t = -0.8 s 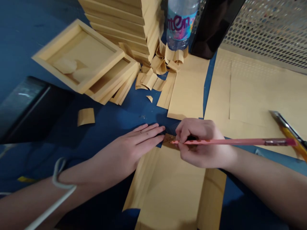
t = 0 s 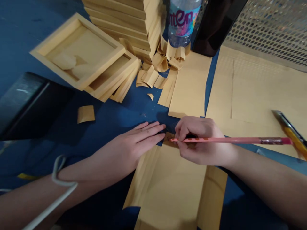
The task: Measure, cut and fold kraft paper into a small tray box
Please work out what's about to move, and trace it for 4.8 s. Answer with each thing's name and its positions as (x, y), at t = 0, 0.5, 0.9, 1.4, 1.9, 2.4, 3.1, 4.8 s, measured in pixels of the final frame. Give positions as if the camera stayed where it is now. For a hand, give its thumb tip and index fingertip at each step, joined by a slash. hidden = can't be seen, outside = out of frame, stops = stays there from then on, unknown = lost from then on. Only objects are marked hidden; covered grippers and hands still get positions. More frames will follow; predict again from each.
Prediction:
pink pencil: (230, 140) (230, 145) (224, 155) (242, 136) hidden (253, 221) (232, 115) (232, 117)
clear plastic ruler: (169, 127) (170, 127) (169, 127) (170, 129) (162, 129) (159, 141) (161, 157) hidden
left hand: (144, 142)/(165, 137) (145, 143)/(165, 137) (146, 145)/(165, 136) (146, 144)/(163, 136) (154, 143)/(161, 130) (153, 143)/(163, 132) unknown
right hand: (181, 140)/(183, 144) (179, 140)/(184, 145) (175, 142)/(182, 152) (185, 138)/(195, 142) (243, 154)/(234, 159) (249, 190)/(241, 185) (247, 121)/(253, 111) (232, 196)/(227, 198)

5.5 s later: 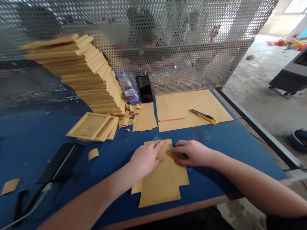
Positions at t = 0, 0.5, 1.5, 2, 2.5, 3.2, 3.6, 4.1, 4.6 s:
left hand: (164, 156)/(163, 144) (167, 165)/(171, 149) (167, 167)/(172, 150) (163, 166)/(164, 144) (165, 176)/(172, 170) (166, 167)/(176, 164) (168, 171)/(172, 162) (163, 161)/(168, 148) (164, 164)/(170, 151)
right hand: (179, 160)/(175, 156) (177, 161)/(176, 155) (177, 157)/(172, 151) (177, 157)/(173, 153) (176, 153)/(175, 152) (175, 150)/(174, 152) (176, 152)/(175, 155) (176, 156)/(174, 154) (176, 154)/(173, 153)

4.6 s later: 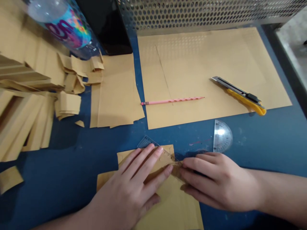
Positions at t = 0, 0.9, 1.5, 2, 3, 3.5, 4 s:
clear plastic ruler: (171, 164) (170, 164) (171, 164) (172, 165) (176, 168) stops
yellow utility knife: (239, 96) (239, 96) (239, 96) (239, 96) (242, 95) (275, 124) (238, 189)
left hand: (161, 189)/(172, 166) (163, 192)/(173, 168) (164, 191)/(172, 167) (168, 214)/(172, 167) (167, 206)/(173, 169) (167, 205)/(173, 169) (166, 208)/(178, 176)
right hand: (186, 185)/(179, 175) (186, 186)/(178, 175) (186, 186)/(177, 175) (186, 188)/(177, 174) (245, 99)/(248, 94) (298, 149)/(260, 106) (222, 197)/(222, 193)

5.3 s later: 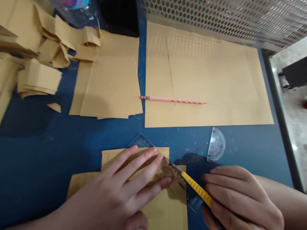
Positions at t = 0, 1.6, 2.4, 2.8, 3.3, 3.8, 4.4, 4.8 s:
clear plastic ruler: (166, 170) (167, 170) (167, 172) (161, 182) (161, 193) (158, 196) (158, 197) (154, 201)
yellow utility knife: hidden (201, 193) (208, 202) (207, 162) (205, 127) (204, 121) stops
cross-shaped kraft paper blank: (151, 210) (151, 210) (151, 210) (151, 210) (151, 210) (151, 210) (129, 227) (133, 215)
left hand: (154, 224)/(169, 180) (155, 223)/(169, 180) (154, 217)/(166, 180) (153, 212)/(166, 186) (147, 196)/(158, 172) (149, 195)/(159, 170) (153, 199)/(162, 168) (152, 192)/(160, 172)

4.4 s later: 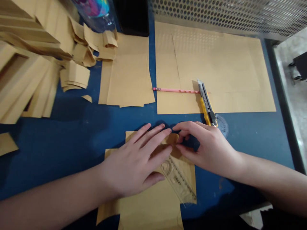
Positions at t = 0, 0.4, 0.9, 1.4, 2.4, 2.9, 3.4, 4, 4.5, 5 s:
clear plastic ruler: (170, 169) (168, 170) (172, 164) (170, 163) (169, 162) (169, 163) (169, 162) (169, 159) stops
yellow utility knife: (207, 105) (207, 105) (209, 105) (209, 118) (209, 168) (204, 169) (201, 168) (191, 169) (185, 169) (186, 171)
left hand: (166, 171)/(172, 147) (166, 164)/(171, 149) (164, 160)/(173, 152) (165, 165)/(171, 151) (159, 161)/(171, 147) (159, 160)/(171, 147) (161, 161)/(172, 147) (163, 160)/(172, 147) stops
right hand: (183, 140)/(174, 130) (193, 137)/(187, 133) (212, 119)/(205, 101) unknown

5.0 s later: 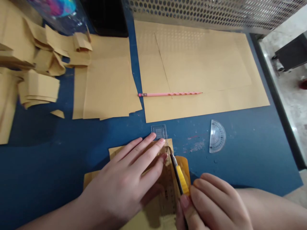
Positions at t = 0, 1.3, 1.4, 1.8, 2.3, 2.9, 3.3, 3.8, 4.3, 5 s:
clear plastic ruler: (165, 171) (163, 173) (161, 172) (159, 173) (159, 177) (160, 178) (160, 175) (152, 173) (143, 175) (144, 184)
yellow utility knife: (184, 188) hidden hidden (220, 105) (219, 111) stops
cross-shaped kraft paper blank: (147, 206) (147, 206) (147, 206) (147, 206) (147, 206) (142, 206) (142, 205) (142, 197) (156, 189) (177, 192)
left hand: (159, 175)/(165, 158) (155, 175)/(166, 157) (152, 174)/(166, 158) (144, 174)/(162, 153) (144, 177)/(163, 156) (146, 177)/(165, 157) (147, 174)/(163, 152) (149, 172)/(156, 150) (138, 174)/(151, 151) (142, 180)/(149, 155)

